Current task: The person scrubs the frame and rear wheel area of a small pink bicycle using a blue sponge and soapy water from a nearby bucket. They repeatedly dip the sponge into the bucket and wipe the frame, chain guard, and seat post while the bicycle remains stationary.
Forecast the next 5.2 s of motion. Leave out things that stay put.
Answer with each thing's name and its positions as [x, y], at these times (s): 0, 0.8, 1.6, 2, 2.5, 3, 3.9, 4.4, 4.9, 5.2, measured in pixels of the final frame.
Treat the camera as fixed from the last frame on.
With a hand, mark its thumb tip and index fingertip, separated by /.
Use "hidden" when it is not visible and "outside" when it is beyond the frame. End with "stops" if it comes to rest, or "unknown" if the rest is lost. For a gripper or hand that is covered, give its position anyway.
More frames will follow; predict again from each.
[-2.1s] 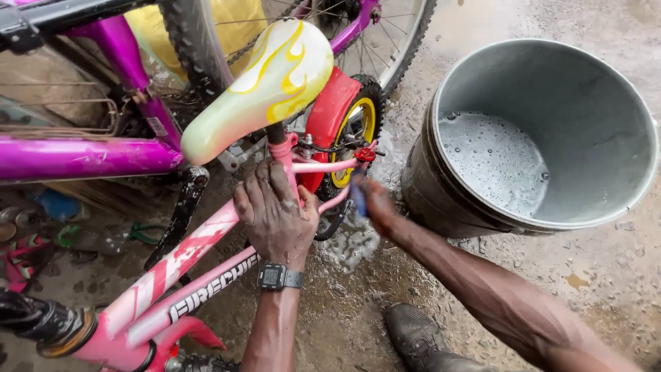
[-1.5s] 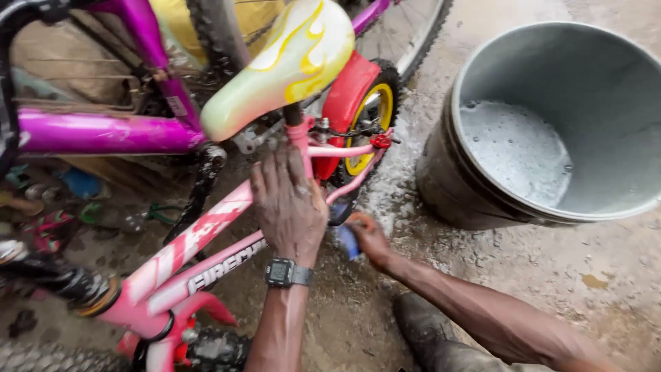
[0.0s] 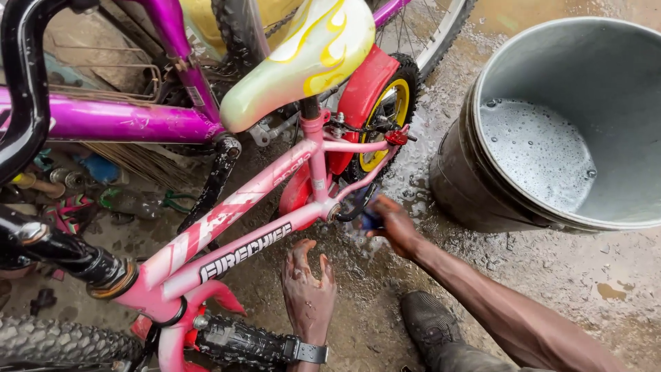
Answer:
blue sponge: [370, 218] [333, 204] hidden hidden [342, 202] [309, 205] [308, 227] [344, 257] [358, 262] [363, 236]
left hand: [321, 255]/[313, 242] [291, 257]/[258, 239] [288, 254]/[262, 227] [291, 259]/[269, 243] [290, 248]/[267, 238] [285, 258]/[263, 241] [243, 271]/[236, 254] [262, 259]/[252, 246] [351, 259]/[350, 254] [348, 247]/[335, 227]
right hand: [374, 204]/[369, 212] [347, 214]/[348, 215] [349, 182]/[358, 186] [332, 206]/[338, 208] [344, 199]/[338, 204] [296, 211]/[323, 204] [312, 253]/[302, 234] [354, 244]/[355, 238] [355, 246]/[359, 234] [357, 225]/[361, 212]

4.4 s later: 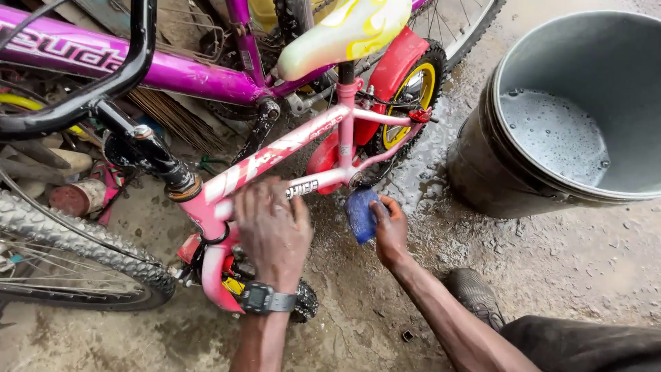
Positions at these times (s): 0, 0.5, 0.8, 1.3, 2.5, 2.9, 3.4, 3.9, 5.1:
blue sponge: [362, 214] [374, 219] [380, 198] [374, 188] hidden hidden hidden hidden [345, 202]
left hand: [297, 193]/[288, 182] [367, 217]/[367, 214] [367, 200]/[357, 184] [320, 183]/[304, 178] [308, 186]/[303, 179] stops
right hand: [372, 202]/[373, 198] [373, 203]/[377, 196] [376, 187]/[380, 177] [360, 175]/[362, 160] [354, 182]/[348, 181] [347, 190]/[340, 190] [354, 186]/[349, 177] [348, 187]/[351, 178] [350, 181]/[359, 186]

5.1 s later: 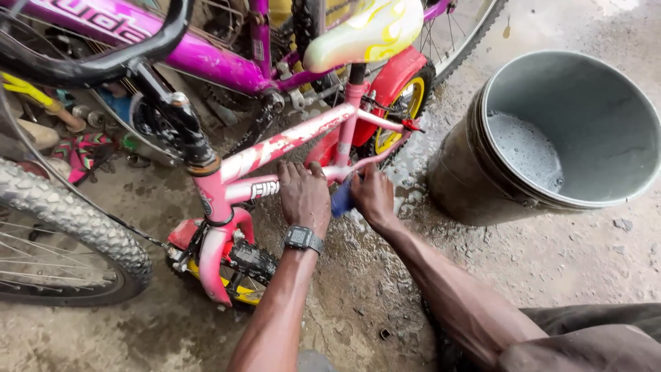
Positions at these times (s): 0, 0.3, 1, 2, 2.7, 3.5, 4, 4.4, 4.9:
blue sponge: [343, 197] [347, 200] [346, 248] [369, 201] [369, 213] [352, 186] [348, 190] stops
left hand: [312, 177]/[309, 167] [312, 178]/[310, 167] [311, 180]/[311, 166] [364, 193]/[361, 182] [364, 205]/[368, 194] [307, 165]/[309, 178] [305, 166]/[306, 177] stops
right hand: [349, 178]/[357, 183] [353, 175]/[361, 182] [343, 228]/[348, 231] [373, 200]/[371, 181] [368, 198]/[369, 195] [353, 179]/[356, 176] [351, 178]/[354, 176] [347, 184]/[350, 183] [348, 175]/[354, 173]

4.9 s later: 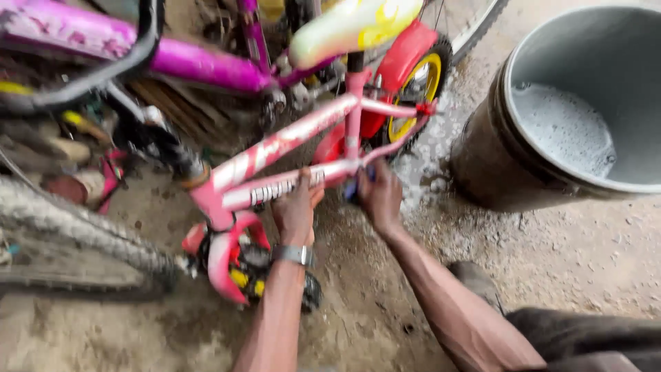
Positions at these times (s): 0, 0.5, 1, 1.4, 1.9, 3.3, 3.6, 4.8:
blue sponge: [355, 186] [362, 188] [353, 201] [346, 206] [348, 201] [352, 191] [368, 201] [360, 187]
right hand: [358, 170]/[364, 168] [360, 177]/[365, 170] [358, 189]/[360, 186] [344, 195]/[343, 194] [341, 190]/[343, 187] [347, 175]/[354, 173] [370, 186]/[373, 180] [358, 173]/[359, 171]

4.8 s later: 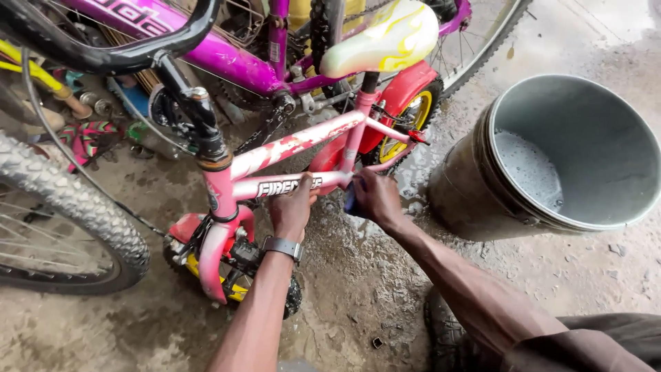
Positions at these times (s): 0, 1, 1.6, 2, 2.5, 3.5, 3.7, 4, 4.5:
blue sponge: [352, 197] [358, 231] [370, 190] [371, 196] [369, 199] [359, 216] [369, 188] [351, 204] [344, 209]
left hand: [313, 179]/[308, 182] [312, 175]/[309, 185] [312, 175]/[313, 173] stops
right hand: [352, 184]/[353, 182] [359, 218]/[357, 212] [363, 182]/[365, 175] [365, 176]/[366, 177] [364, 177]/[363, 184] [361, 199]/[362, 203] [372, 173]/[373, 176] [363, 195]/[365, 188] [356, 203]/[359, 203]

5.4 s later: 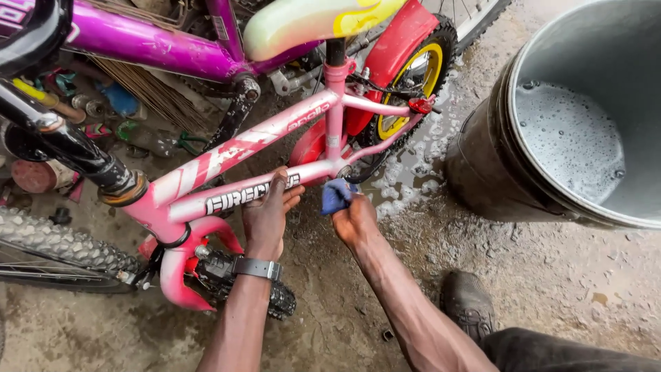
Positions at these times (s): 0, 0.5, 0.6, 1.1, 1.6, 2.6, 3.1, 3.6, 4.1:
blue sponge: [337, 196] [339, 197] [338, 196] [335, 194] [348, 214] [332, 194] [334, 209] [329, 200] [331, 194]
right hand: [343, 193]/[341, 182] [353, 197]/[350, 189] [362, 193]/[355, 184] [343, 192]/[340, 180] [347, 203]/[357, 197] [335, 191]/[338, 188] [331, 201]/[336, 202] [335, 182]/[341, 181] [340, 178]/[345, 173]

